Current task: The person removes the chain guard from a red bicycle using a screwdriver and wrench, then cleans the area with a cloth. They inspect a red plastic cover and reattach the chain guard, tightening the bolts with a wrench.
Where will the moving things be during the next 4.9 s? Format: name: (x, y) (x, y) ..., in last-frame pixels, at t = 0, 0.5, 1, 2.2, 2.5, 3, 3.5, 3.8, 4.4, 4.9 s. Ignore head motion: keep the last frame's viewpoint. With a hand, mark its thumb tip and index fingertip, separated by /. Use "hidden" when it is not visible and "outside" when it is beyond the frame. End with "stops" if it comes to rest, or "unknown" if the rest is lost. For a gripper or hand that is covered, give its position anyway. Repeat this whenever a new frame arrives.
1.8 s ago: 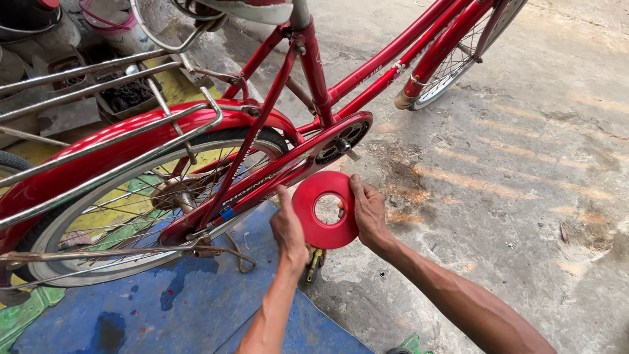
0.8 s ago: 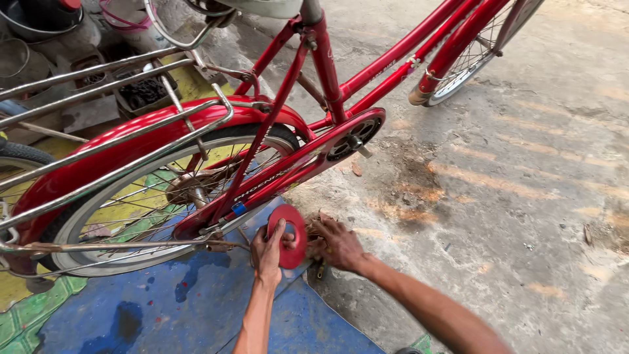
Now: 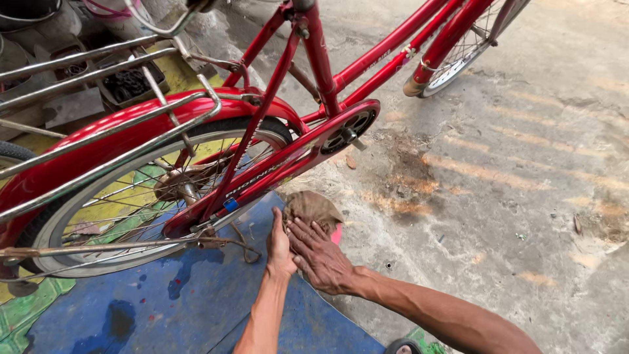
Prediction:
red ring-shaped plastic cover: (332, 234) (305, 222) (293, 254) (292, 251) (298, 253) stops
dirty brown cloth rag: (313, 212) (328, 213) (359, 266) stops
metal crank arm with chainring: (355, 141) (355, 141) (355, 141) (355, 141) (357, 142) (355, 144) (344, 150) (333, 155) (338, 143) (376, 105)
left hand: (275, 209)/(303, 211) (275, 206)/(293, 206) (354, 229)/(342, 216) (317, 258)/(307, 246) (319, 147)/(313, 130) (265, 107)/(219, 65) (260, 102)/(234, 79) (274, 101)/(242, 77) stops
right hand: (295, 258)/(288, 229) (325, 230)/(321, 209) (368, 171)/(378, 156) (350, 179)/(360, 170) (353, 152)/(362, 144) (350, 149)/(355, 149) (331, 163)/(334, 167) (310, 174)/(313, 178) (296, 156)/(289, 167) (361, 96)/(356, 115)

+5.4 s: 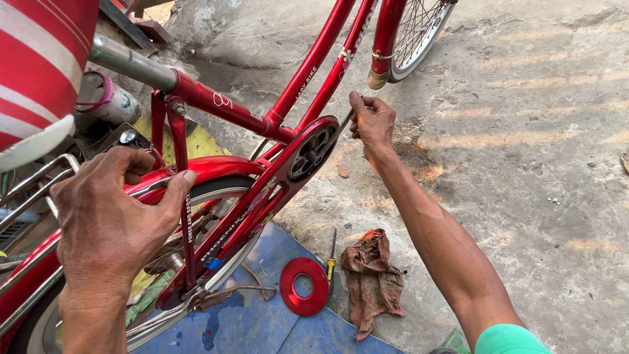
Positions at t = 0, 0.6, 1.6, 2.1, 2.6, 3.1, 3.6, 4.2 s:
metal crank arm with chainring: (336, 133) (338, 141) (331, 157) (328, 163) (322, 169) (312, 180) (322, 171) (325, 169)
right hand: (351, 96)/(355, 102) (359, 112)/(363, 111) (349, 145)/(345, 153) (341, 162)/(338, 163) (325, 188)/(325, 176) (293, 204)/(301, 204) (323, 187)/(323, 184) (320, 183)/(329, 179)

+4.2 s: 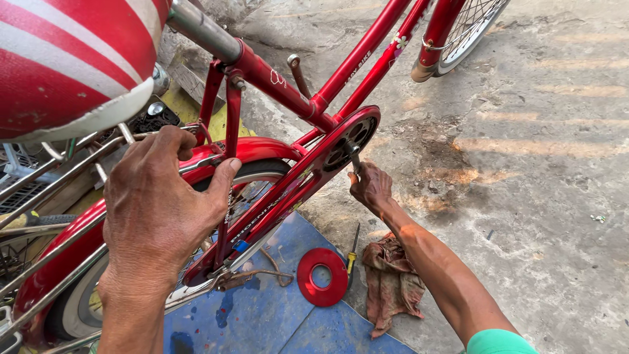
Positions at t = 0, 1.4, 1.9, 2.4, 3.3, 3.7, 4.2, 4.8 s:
metal crank arm with chainring: (355, 161) (330, 175) (328, 160) (367, 149) (374, 143) (341, 171) (373, 117) (336, 176)
left hand: (236, 169)/(195, 150) (236, 150)/(201, 145) (238, 150)/(202, 147) (236, 154)/(199, 139) (238, 150)/(200, 149) (238, 152)/(199, 144) stops
right hand: (350, 175)/(358, 172) (305, 194)/(314, 205) (312, 160)/(313, 173) (375, 147)/(377, 147) (386, 134)/(390, 129) (325, 203)/(318, 196) (392, 85)/(379, 96) (327, 222)/(313, 201)

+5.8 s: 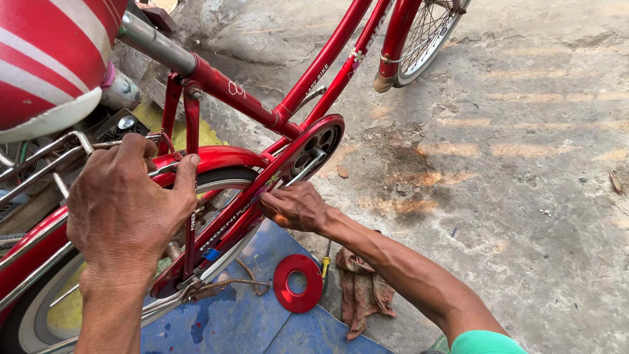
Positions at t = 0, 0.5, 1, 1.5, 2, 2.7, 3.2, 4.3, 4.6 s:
metal crank arm with chainring: (305, 171) (335, 130) (344, 126) (340, 138) (338, 144) (339, 143) (330, 160) (295, 187) (290, 182)
left hand: (191, 164)/(152, 160) (214, 165)/(169, 147) (293, 152)/(275, 103) (291, 152)/(260, 119) (289, 151)/(260, 119) (290, 160)/(256, 120) (285, 156)/(259, 121) (282, 152)/(262, 114) (283, 157)/(261, 113)
right hand: (264, 205)/(266, 199) (351, 86)/(350, 95) (362, 89)/(363, 99) (364, 102)/(367, 112) (364, 108)/(366, 119) (365, 107)/(365, 118) (348, 145)/(344, 155) (270, 225)/(270, 231) (269, 208)/(269, 213)

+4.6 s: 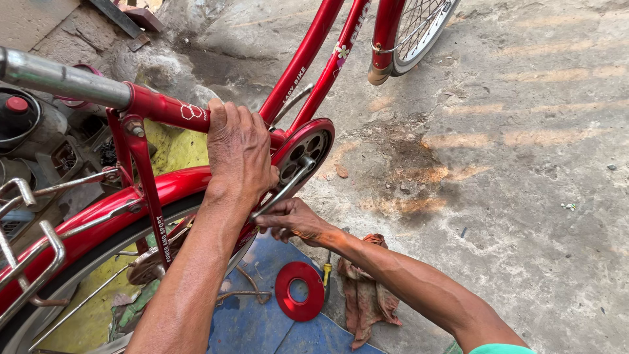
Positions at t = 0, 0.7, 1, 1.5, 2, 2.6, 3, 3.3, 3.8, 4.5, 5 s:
metal crank arm with chainring: (281, 193) (295, 174) (293, 176) (300, 167) (319, 141) (329, 154) (322, 168) (321, 168) (317, 172) stops
left hand: (267, 170)/(239, 125) (258, 160)/(240, 125) (263, 172)/(237, 130) (282, 136)/(241, 126) (289, 173)/(240, 131) (271, 171)/(239, 131) (262, 170)/(242, 128) (261, 170)/(243, 128) (266, 170)/(243, 126) (262, 166)/(242, 126) (244, 147)/(245, 123)
right hand: (260, 222)/(261, 226) (254, 215)/(269, 194) (253, 212)/(255, 189) (264, 186)/(273, 181) (323, 111)/(328, 111) (351, 128)/(355, 134) (336, 162)/(332, 172) (336, 161)/(335, 162) (332, 184)/(326, 172) stops

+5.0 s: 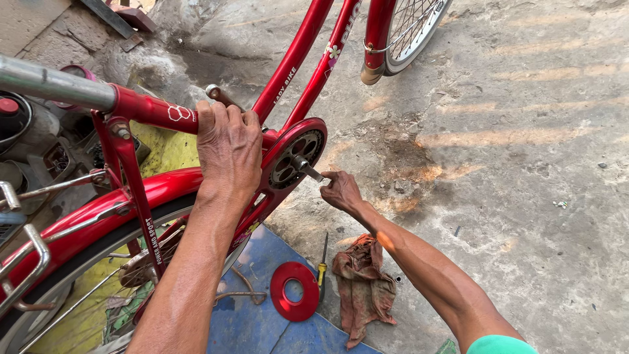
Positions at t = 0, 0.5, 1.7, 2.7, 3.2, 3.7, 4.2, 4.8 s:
metal crank arm with chainring: (312, 172) (305, 181) (292, 148) (315, 119) (305, 138) (322, 138) (331, 151) (306, 180)
left hand: (236, 148)/(237, 123) (240, 148)/(239, 124) (241, 213)/(235, 190) (242, 198)/(243, 195) (250, 215)/(244, 195) (265, 208)/(274, 206) (265, 203)/(270, 202) (269, 221)/(272, 225)
right hand: (326, 187)/(320, 172) (313, 205)/(305, 193) (291, 129)/(290, 143) (267, 96)/(273, 130) (307, 91)/(315, 91) (345, 94)/(351, 91) (347, 130)/(347, 136) (310, 207)/(295, 203)

